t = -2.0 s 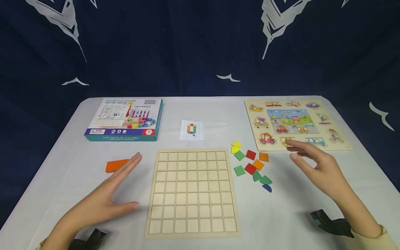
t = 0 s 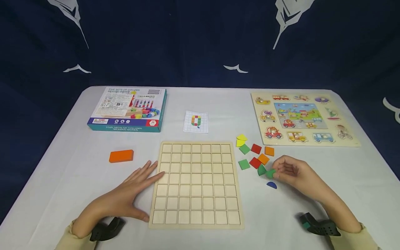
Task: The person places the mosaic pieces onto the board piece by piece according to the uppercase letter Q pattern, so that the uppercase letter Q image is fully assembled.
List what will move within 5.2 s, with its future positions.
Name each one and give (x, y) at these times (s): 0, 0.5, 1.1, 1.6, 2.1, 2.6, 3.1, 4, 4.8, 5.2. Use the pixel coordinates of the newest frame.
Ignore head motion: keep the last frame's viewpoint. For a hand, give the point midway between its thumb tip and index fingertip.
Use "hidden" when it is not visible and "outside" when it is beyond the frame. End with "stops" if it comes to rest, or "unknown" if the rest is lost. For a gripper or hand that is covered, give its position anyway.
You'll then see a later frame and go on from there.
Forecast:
green quarter-circle tile: (271, 174) (233, 163) (208, 186) (207, 190) stops
green square tile: (244, 165) (244, 165) (244, 165) (244, 165) (244, 165) (244, 165) (244, 165) (244, 165) (246, 162) (240, 148)
right hand: (277, 174) (241, 162) (214, 185) (212, 188) (210, 187) (210, 186) (212, 186) (248, 163) (252, 160) (246, 145)

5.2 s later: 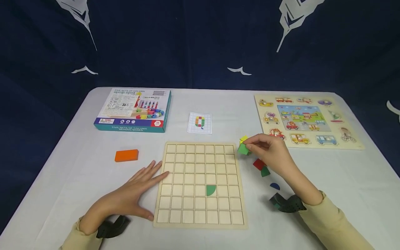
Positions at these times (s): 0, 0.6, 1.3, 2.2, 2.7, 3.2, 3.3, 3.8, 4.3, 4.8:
green square tile: (243, 149) (214, 168) (210, 178) stops
green square tile: (248, 150) (248, 150) (248, 150) (248, 150) (248, 150) (248, 150) (247, 150) (247, 150) (246, 150) (221, 152)
right hand: (250, 146) (221, 165) (217, 175) (220, 170) (262, 152) (255, 148) (254, 149) (251, 150) (252, 147) (228, 149)

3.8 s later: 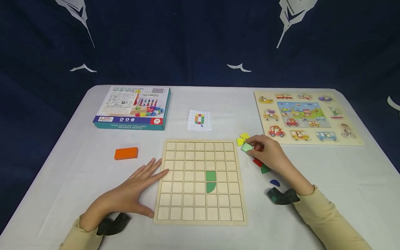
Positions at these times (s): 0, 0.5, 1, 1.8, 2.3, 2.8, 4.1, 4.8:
green square tile: (247, 147) (246, 147) (221, 150) (211, 165) stops
right hand: (251, 148) (252, 144) (227, 147) (218, 162) (217, 163) (216, 163) (256, 145) (270, 170)

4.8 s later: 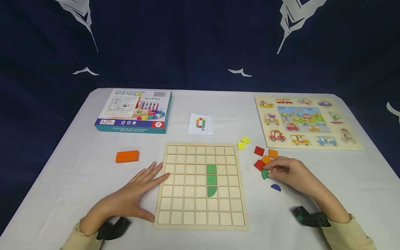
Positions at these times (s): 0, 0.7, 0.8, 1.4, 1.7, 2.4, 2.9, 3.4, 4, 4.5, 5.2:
green quarter-circle tile: (265, 174) (265, 174) (265, 173) (266, 171) (266, 172) (266, 173) (251, 168) (200, 173) (191, 190) stops
right hand: (270, 173) (270, 176) (271, 174) (272, 172) (272, 173) (271, 176) (256, 168) (204, 172) (191, 189) (192, 191) (227, 161)

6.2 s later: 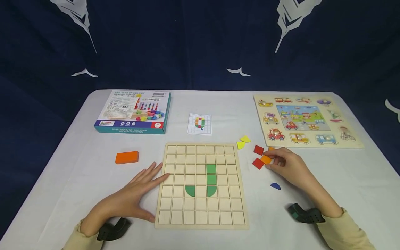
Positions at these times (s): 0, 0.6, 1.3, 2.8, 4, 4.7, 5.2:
orange square tile: (266, 160) (266, 159) (261, 155) (190, 173) (190, 179) stops
right hand: (270, 161) (272, 161) (267, 156) (195, 173) (200, 166) (280, 150) (284, 154)

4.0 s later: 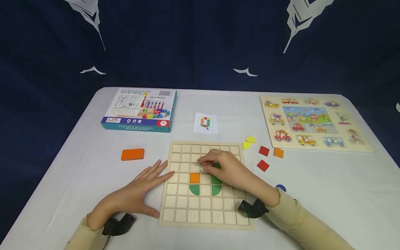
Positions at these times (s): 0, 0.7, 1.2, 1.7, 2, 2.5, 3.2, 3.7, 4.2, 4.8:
orange square tile: (279, 153) (279, 153) (279, 153) (278, 153) (277, 154) (277, 154) (253, 138) (201, 154) (195, 166) (195, 166)
right hand: (205, 166) (286, 151) (290, 156) (286, 156) (284, 156) (282, 156) (259, 142) (207, 158) (201, 169) (200, 169)

